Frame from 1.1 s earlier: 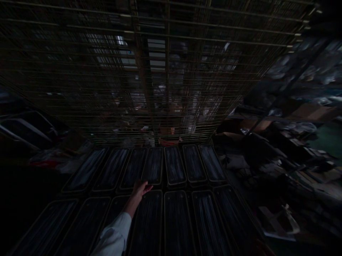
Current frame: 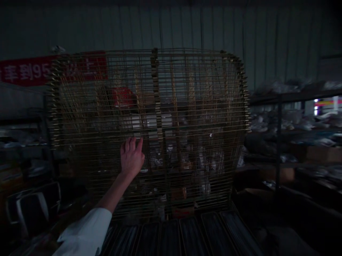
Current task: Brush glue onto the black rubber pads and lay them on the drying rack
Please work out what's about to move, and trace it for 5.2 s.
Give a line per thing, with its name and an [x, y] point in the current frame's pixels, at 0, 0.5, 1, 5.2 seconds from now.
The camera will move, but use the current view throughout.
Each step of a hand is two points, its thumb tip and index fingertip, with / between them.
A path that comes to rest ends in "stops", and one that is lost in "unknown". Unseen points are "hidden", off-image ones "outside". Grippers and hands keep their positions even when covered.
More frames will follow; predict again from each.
wire drying rack tray: [152, 139] [157, 199] hidden outside
left hand: [141, 153]/[142, 139] [117, 224]/[121, 201] unknown

